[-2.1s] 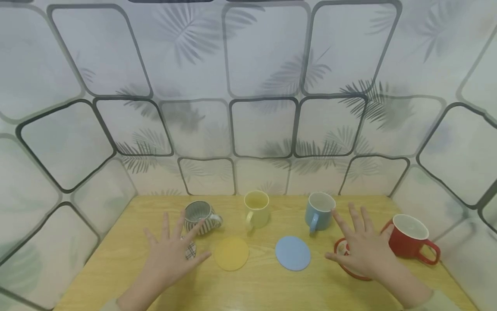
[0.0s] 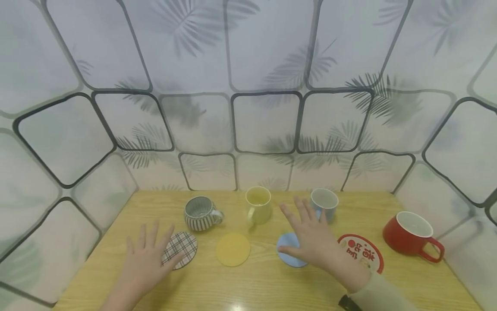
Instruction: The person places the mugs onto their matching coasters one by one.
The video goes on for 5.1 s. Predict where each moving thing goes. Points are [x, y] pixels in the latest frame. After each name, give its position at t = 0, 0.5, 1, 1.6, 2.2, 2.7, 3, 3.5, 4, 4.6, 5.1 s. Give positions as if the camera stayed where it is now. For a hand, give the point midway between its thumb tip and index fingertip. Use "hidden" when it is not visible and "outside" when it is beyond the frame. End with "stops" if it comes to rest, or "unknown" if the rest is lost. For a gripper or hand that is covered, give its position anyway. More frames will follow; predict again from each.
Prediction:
left hand: [180, 240] [176, 243] [173, 246] [173, 249] [170, 253] stops
right hand: [280, 225] [270, 231] [259, 234] [247, 232] [237, 229] [229, 226] [225, 225] [224, 223] [221, 221] stops

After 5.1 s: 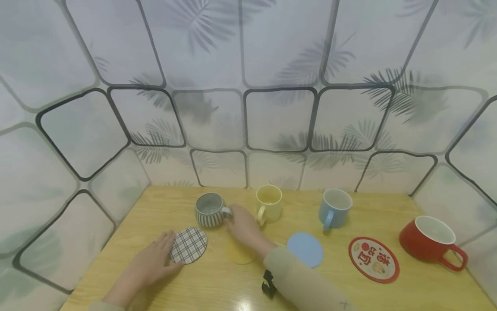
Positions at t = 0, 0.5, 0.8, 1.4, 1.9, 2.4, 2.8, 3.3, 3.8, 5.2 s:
gray striped mug: [210, 211] [210, 211] [210, 211] [209, 212] [214, 210] [212, 211] [206, 214] [199, 221] [195, 228] [188, 235]
right hand: [227, 217] [227, 216] [226, 216] [221, 223] [221, 224] [219, 225] [213, 229] [206, 237] [202, 243] [191, 255]

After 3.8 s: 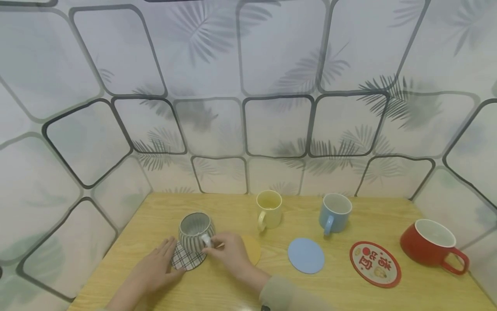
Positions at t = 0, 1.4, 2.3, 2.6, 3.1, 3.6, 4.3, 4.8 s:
gray striped mug: [196, 232] [190, 240] [186, 243] stops
right hand: [204, 248] [193, 260] [178, 268] [176, 270] [176, 271] [178, 271] [193, 257] [203, 245]

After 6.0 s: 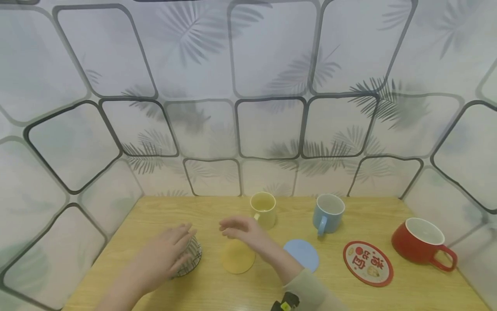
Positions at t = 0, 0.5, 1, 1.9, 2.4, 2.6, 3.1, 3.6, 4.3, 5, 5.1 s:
left hand: [195, 241] [208, 248] [215, 252] [223, 258] [224, 258] [226, 259] [226, 258] stops
right hand: [223, 227] [235, 223] [248, 222] [258, 222] [261, 224] [261, 224] [261, 225] [259, 225] [257, 224] stops

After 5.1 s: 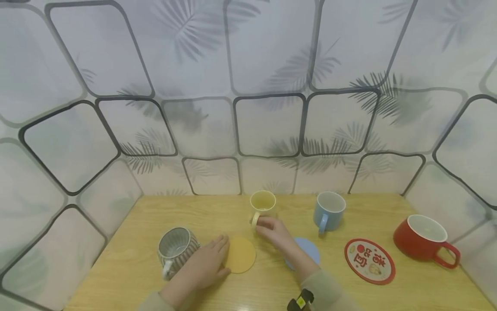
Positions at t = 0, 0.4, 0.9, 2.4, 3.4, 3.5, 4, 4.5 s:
yellow mug: [263, 208] [263, 208] [263, 208] [263, 210] [263, 210] [261, 211] [257, 216] [254, 220]
right hand: [254, 224] [252, 223] [251, 222] [249, 225] [250, 231] [249, 232] [247, 237] [244, 243]

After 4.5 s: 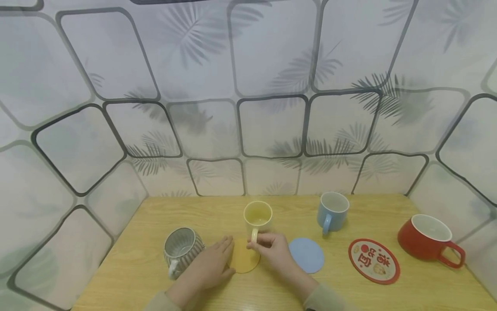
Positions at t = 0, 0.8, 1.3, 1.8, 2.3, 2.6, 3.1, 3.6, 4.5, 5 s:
yellow mug: [258, 220] [253, 225] [250, 229] [247, 233] [244, 236] [244, 237] [243, 239] stops
right hand: [248, 243] [244, 250] [240, 254] [238, 257] [236, 261] [235, 262] [234, 265] [234, 266] [229, 269] [229, 269]

